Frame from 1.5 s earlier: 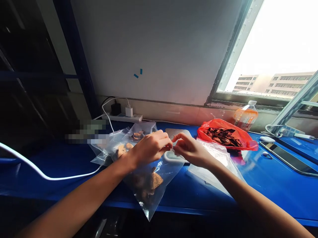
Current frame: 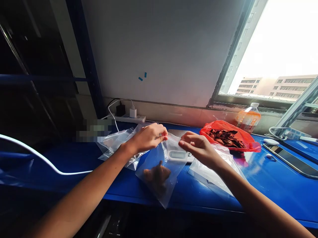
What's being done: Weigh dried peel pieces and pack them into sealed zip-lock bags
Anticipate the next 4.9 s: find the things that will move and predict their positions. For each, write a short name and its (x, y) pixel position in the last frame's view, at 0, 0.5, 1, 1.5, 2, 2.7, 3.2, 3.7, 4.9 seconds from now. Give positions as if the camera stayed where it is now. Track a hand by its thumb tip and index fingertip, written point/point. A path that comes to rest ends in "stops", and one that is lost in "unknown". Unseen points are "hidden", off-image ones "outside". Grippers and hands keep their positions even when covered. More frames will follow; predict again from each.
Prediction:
clear zip-lock bag with red seal: (161, 167) (156, 119) (167, 109) (180, 122) (186, 120) (189, 121) (185, 125) (174, 136) (172, 139)
left hand: (166, 137)/(164, 138) (145, 107)/(143, 110) (149, 110)/(148, 111) (160, 118)/(158, 118) (163, 129)/(164, 121) (162, 129)/(167, 123) (160, 128)/(163, 126) (155, 122)/(158, 113) (153, 122)/(156, 122)
right hand: (179, 143)/(185, 149) (183, 136)/(178, 135) (183, 136)/(178, 137) (188, 135)/(186, 130) (190, 133)/(192, 131) (195, 131)/(196, 130) (190, 135)/(192, 134) (184, 142)/(188, 142) (182, 144)/(184, 142)

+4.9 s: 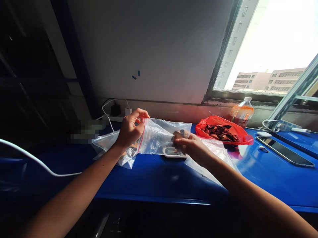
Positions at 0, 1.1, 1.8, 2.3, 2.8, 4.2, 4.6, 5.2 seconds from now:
clear zip-lock bag with red seal: (164, 137) (232, 118) (226, 114) (222, 112) (216, 102) (175, 161) (173, 163) (177, 175)
left hand: (146, 121)/(149, 120) (151, 130)/(152, 129) (151, 132)/(153, 131) (153, 133)/(155, 131) (162, 133)/(163, 129) (164, 132)/(162, 136) (165, 133)/(163, 137) (170, 142)/(170, 143)
right hand: (175, 141)/(178, 139) (237, 119)/(241, 119) unknown

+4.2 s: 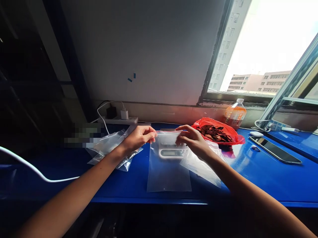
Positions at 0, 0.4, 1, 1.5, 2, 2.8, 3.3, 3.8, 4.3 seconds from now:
clear zip-lock bag with red seal: (169, 162) (167, 164) (171, 175) (172, 187) (173, 186) (184, 163) (213, 144) (204, 158) (204, 158)
clear zip-lock bag with red seal: hidden (135, 132) (135, 132) (135, 132) (135, 132) (135, 132) (135, 132) (134, 132) (154, 148)
left hand: (159, 134)/(157, 138) (161, 135)/(159, 139) (165, 144)/(165, 144) (172, 146)/(167, 151) (168, 147)/(165, 151) (163, 139)/(162, 143) (142, 129)/(140, 130) (141, 133)/(137, 121) (161, 152)/(167, 131)
right hand: (179, 138)/(178, 132) (181, 137)/(180, 131) (177, 141)/(178, 136) (173, 146)/(172, 143) (169, 145)/(170, 145) (187, 131)/(191, 138) (220, 123)/(219, 127) (211, 132)/(215, 130) (176, 135)/(173, 130)

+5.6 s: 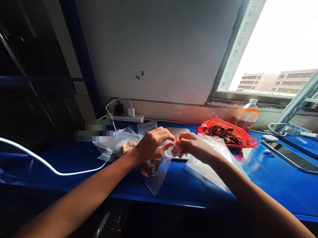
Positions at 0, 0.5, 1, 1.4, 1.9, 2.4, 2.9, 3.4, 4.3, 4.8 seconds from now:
clear zip-lock bag with red seal: (158, 165) (156, 167) (154, 170) (155, 172) (155, 173) (158, 173) (157, 169) hidden (244, 119) (240, 107)
left hand: (173, 144)/(173, 144) (174, 145)/(174, 147) (172, 146)/(172, 147) (172, 148)/(172, 149) (175, 148)/(173, 150) (172, 146)/(173, 146) (164, 137)/(162, 137) (140, 106)/(139, 107) (164, 138)/(168, 134) (162, 139)/(166, 135)
right hand: (177, 144)/(177, 145) (176, 146)/(176, 151) (173, 148)/(177, 154) (179, 149)/(181, 156) (176, 151)/(181, 156) (176, 144)/(176, 147) (175, 139)/(180, 146) (183, 126)/(174, 131) (246, 120)/(250, 118) (247, 101)/(252, 100)

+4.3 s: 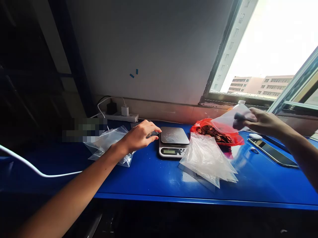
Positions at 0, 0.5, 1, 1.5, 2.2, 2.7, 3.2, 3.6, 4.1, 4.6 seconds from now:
clear zip-lock bag with red seal: (233, 119) (230, 108) (179, 117) (183, 119) (175, 135) (171, 164) (176, 163) (173, 161) (171, 163) (169, 165)
left hand: (158, 137)/(162, 134) (156, 138)/(160, 134) (162, 130)/(161, 132) (161, 132)/(160, 135) (154, 124)/(153, 128) (163, 133)/(161, 134) (163, 133)/(162, 134) (160, 135)/(159, 139) stops
right hand: (235, 120)/(238, 118) (235, 103)/(240, 102) (193, 112)/(190, 117) (197, 117)/(193, 121) (190, 134)/(191, 128) (182, 134)/(185, 141) (188, 134)/(188, 141) (187, 135)/(186, 142) (184, 137)/(184, 144) (181, 140)/(181, 145)

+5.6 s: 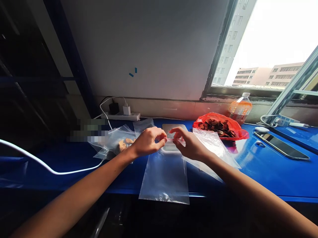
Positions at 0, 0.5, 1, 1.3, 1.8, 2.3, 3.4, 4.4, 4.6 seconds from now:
clear zip-lock bag with red seal: (165, 172) (165, 175) (158, 172) (153, 164) (149, 157) (164, 184) (153, 152) (214, 150) (213, 150)
left hand: (167, 141)/(166, 142) (170, 143)/(169, 144) (168, 140)/(166, 140) (162, 134)/(162, 134) (156, 127)/(156, 129) (167, 142)/(167, 144) (149, 121)/(150, 122) (152, 132)/(149, 129) (152, 133)/(150, 130)
right hand: (175, 143)/(170, 135) (175, 143)/(170, 136) (174, 142)/(169, 136) (174, 141)/(169, 136) (175, 142)/(170, 134) (174, 146)/(167, 135) (179, 134)/(176, 129) (220, 123)/(223, 130) unknown

